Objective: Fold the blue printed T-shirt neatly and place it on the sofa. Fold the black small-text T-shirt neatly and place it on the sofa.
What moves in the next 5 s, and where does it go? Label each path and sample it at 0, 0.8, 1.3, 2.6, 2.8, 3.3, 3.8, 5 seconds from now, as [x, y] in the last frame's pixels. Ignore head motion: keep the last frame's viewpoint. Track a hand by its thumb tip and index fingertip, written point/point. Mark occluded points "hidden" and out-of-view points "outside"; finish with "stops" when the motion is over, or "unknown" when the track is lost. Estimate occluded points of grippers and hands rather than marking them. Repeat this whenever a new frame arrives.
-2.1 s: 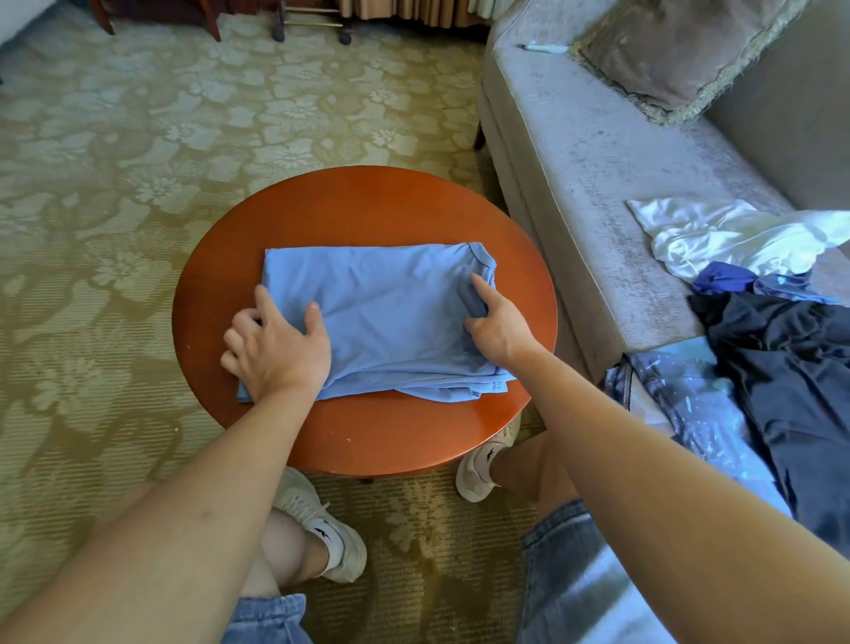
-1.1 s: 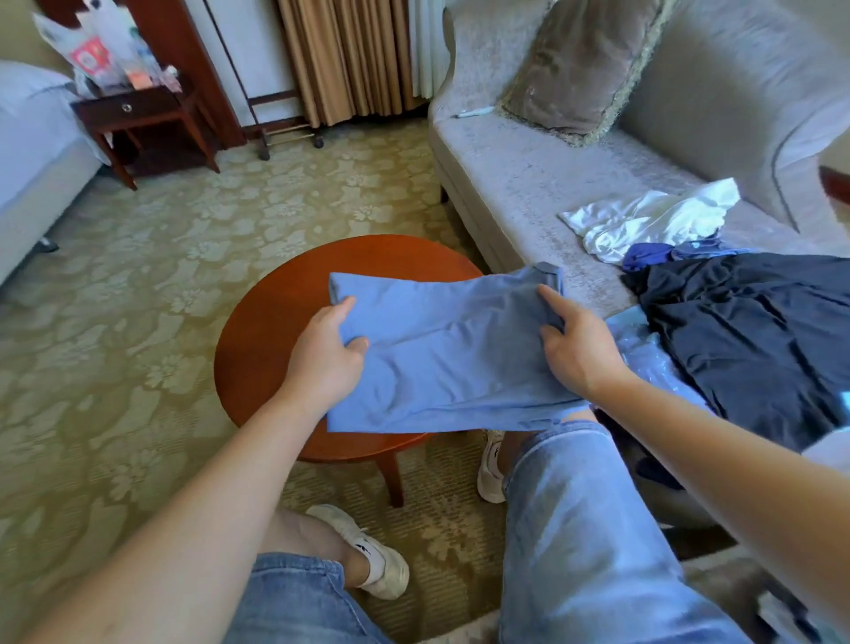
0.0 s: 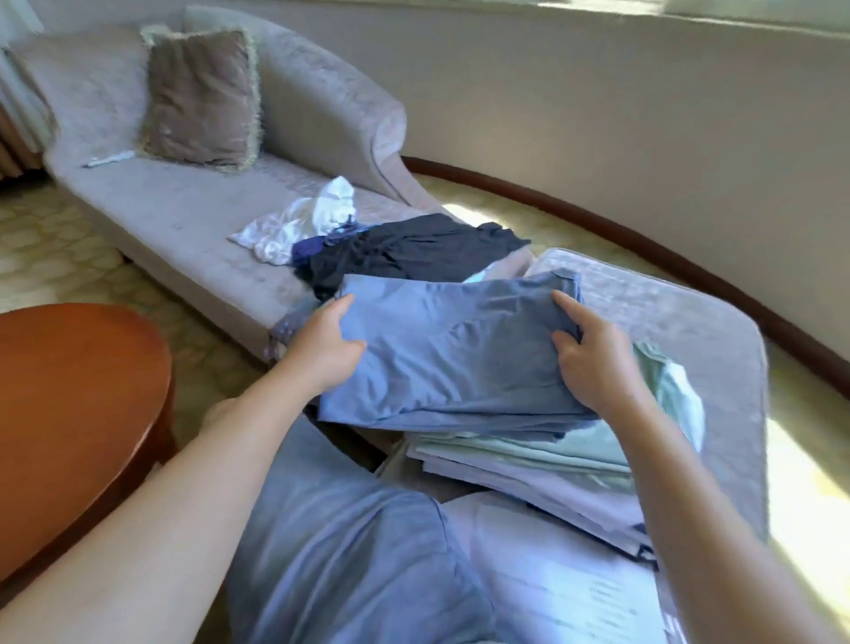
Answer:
folded blue T-shirt: [458, 353] [528, 420] [528, 420] [528, 420] [528, 420] [528, 420] hidden hidden
black T-shirt with small text: [412, 250] [412, 250] [415, 265] [360, 248] [347, 247] [247, 272] outside outside
left hand: [357, 335]/[347, 288] [360, 329]/[341, 306] [227, 314]/[204, 296] [299, 256]/[258, 196] [265, 230]/[267, 221] outside unknown
right hand: [561, 330]/[555, 288] [470, 307]/[468, 295] [338, 317]/[357, 318] [318, 113]/[302, 103] outside outside outside outside

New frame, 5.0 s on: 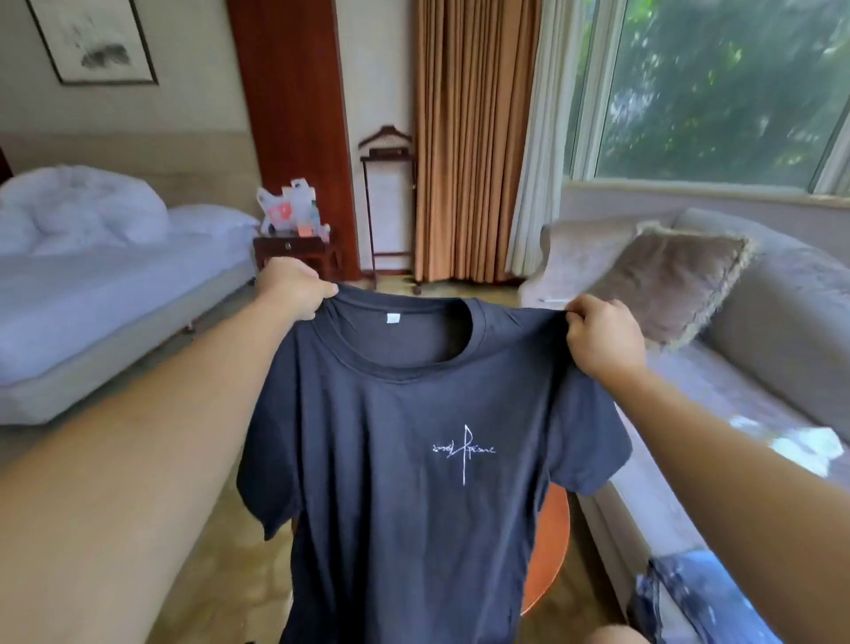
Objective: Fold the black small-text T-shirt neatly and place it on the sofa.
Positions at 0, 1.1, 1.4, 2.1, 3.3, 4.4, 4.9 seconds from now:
black T-shirt with small text: [425, 485] [432, 528] [432, 527] [433, 518] [439, 519] [425, 515] [424, 520]
left hand: [339, 286]/[326, 285] [365, 450]/[351, 435] [366, 454]/[347, 435] [332, 447]/[316, 426] [311, 467]/[312, 491] [302, 428]/[293, 390] [374, 473]/[349, 451]
right hand: [577, 316]/[568, 315] [466, 444]/[479, 426] [461, 438]/[478, 422] [423, 450]/[441, 429] [424, 447]/[442, 427] [405, 441]/[427, 422] [442, 456]/[456, 433]

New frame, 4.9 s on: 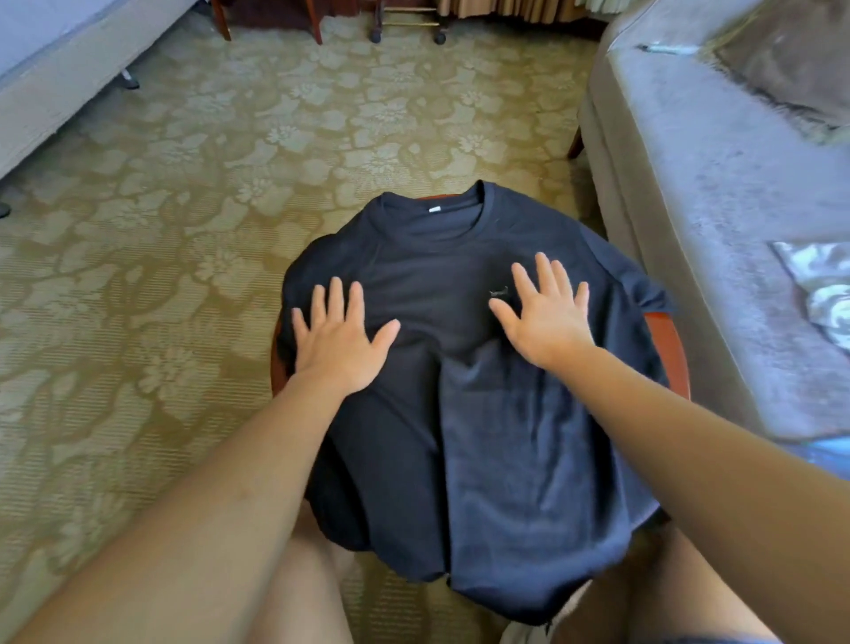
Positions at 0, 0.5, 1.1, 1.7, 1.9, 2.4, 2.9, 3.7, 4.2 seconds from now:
black T-shirt with small text: [465, 385] [454, 390] [480, 412] [499, 417] [489, 413] [474, 398] [482, 386] [496, 401] [487, 317]
left hand: [392, 318]/[351, 281] [371, 339]/[335, 295] [551, 347]/[518, 300] [547, 345]/[514, 301] [520, 330]/[499, 283] [393, 335]/[350, 302] [406, 290]/[374, 257] [319, 369]/[324, 323] [395, 362]/[376, 331]
right hand: [499, 298]/[521, 263] [517, 338]/[547, 307] [695, 337]/[725, 342] [694, 296]/[685, 260] [561, 334]/[543, 320] [560, 342]/[590, 309] [584, 300]/[608, 270] [698, 394]/[695, 344] [581, 384]/[576, 357]

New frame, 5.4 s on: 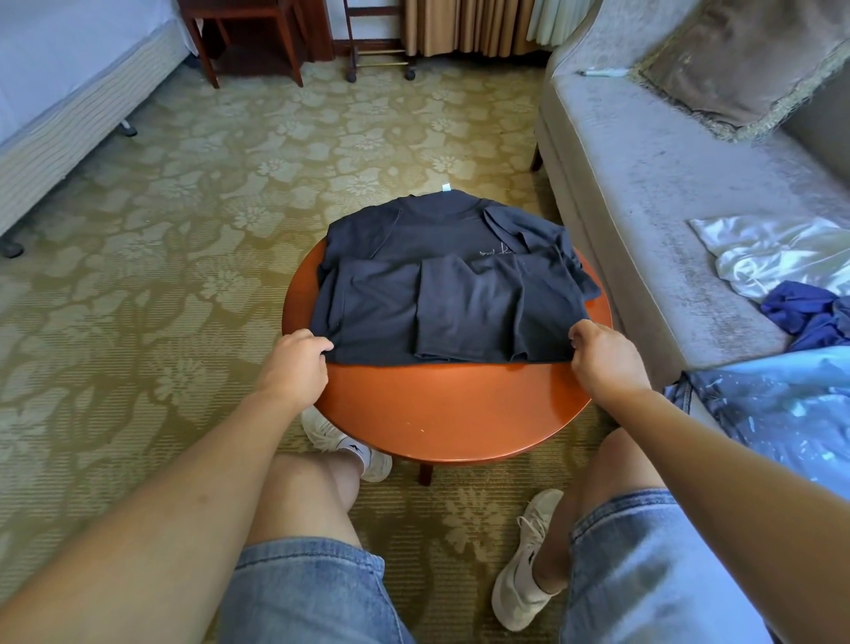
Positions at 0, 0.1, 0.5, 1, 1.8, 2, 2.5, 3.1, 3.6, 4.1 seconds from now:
black T-shirt with small text: [449, 285] [450, 286] [449, 284] [440, 287] [449, 305] [446, 302] [455, 304] [475, 404] [478, 379] [488, 396]
left hand: [315, 350]/[326, 340] [315, 348]/[325, 336] [344, 346]/[352, 340] [248, 317]/[267, 302] [268, 341]/[284, 331] [273, 337]/[287, 327] [208, 273]/[221, 246] [234, 473]/[259, 472] [200, 425]/[214, 418] [261, 388]/[261, 365]
right hand: [582, 339]/[571, 336] [574, 340]/[569, 335] [530, 342]/[526, 336] [620, 323]/[607, 314] [607, 379]/[608, 380] [587, 390]/[594, 377] [702, 300]/[697, 286] [768, 420]/[768, 438] [774, 467]/[748, 466] [752, 447]/[733, 419]

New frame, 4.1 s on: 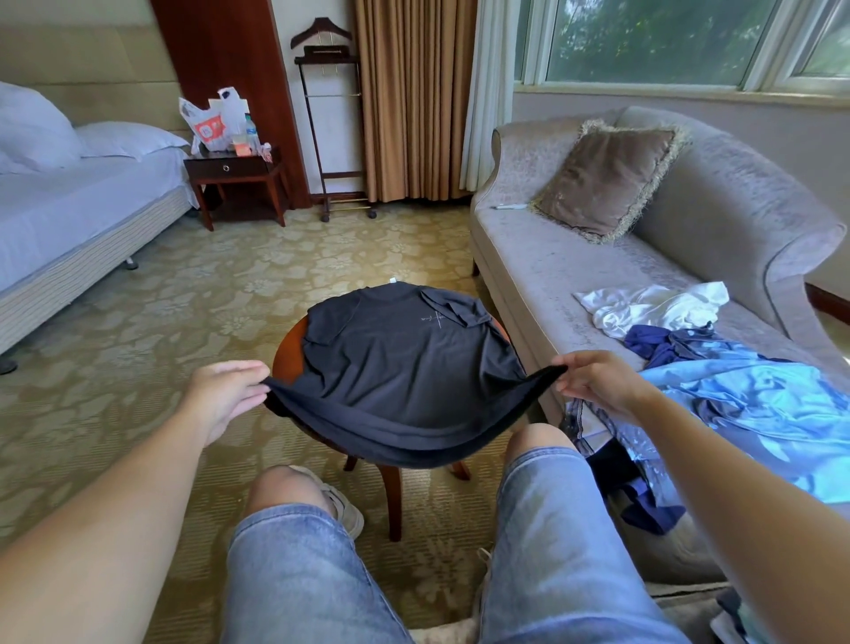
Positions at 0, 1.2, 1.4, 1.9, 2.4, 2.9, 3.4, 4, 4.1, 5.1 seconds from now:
black T-shirt with small text: [409, 372] [405, 380] [407, 394] [408, 335] [400, 330] [400, 332] [404, 353] [402, 345] stops
left hand: [267, 378]/[266, 368] [249, 458]/[258, 457] [249, 467]/[258, 462] [262, 309]/[264, 304] [291, 272]/[278, 273] [341, 339]/[321, 328] [288, 373]/[276, 362] [298, 389]/[288, 385] [296, 387]/[297, 387] [273, 414]/[280, 357]
right hand: [568, 389]/[552, 371] [567, 387]/[563, 390] [571, 369]/[567, 371] [546, 280]/[536, 285] [475, 254]/[477, 252] [447, 330]/[465, 319] [451, 351]/[470, 338] [435, 358]/[453, 345] stops

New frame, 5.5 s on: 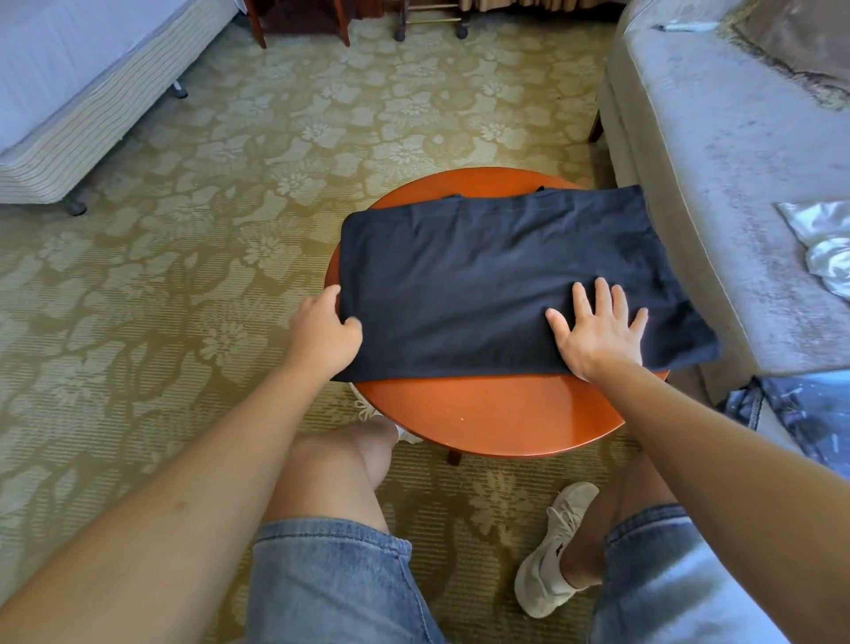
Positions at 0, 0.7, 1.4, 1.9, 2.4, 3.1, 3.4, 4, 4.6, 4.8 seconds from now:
black T-shirt with small text: [505, 285] [496, 288] [441, 295] [513, 298] [537, 291] [513, 285] [499, 292] [505, 321] stops
left hand: [353, 317]/[331, 281] [386, 288]/[347, 251] [318, 284]/[327, 256] [474, 231]/[473, 179] [520, 324]/[494, 284] [488, 320]/[465, 263] [413, 275]/[385, 226] [464, 309]/[418, 279] stops
right hand: [552, 308]/[580, 284] [534, 295]/[563, 268] [503, 301]/[529, 273] [615, 280]/[585, 294] [604, 305]/[600, 286] [560, 258]/[577, 230] [536, 288]/[558, 291] [564, 304]/[594, 282] [603, 299]/[657, 272] [591, 307]/[628, 270]

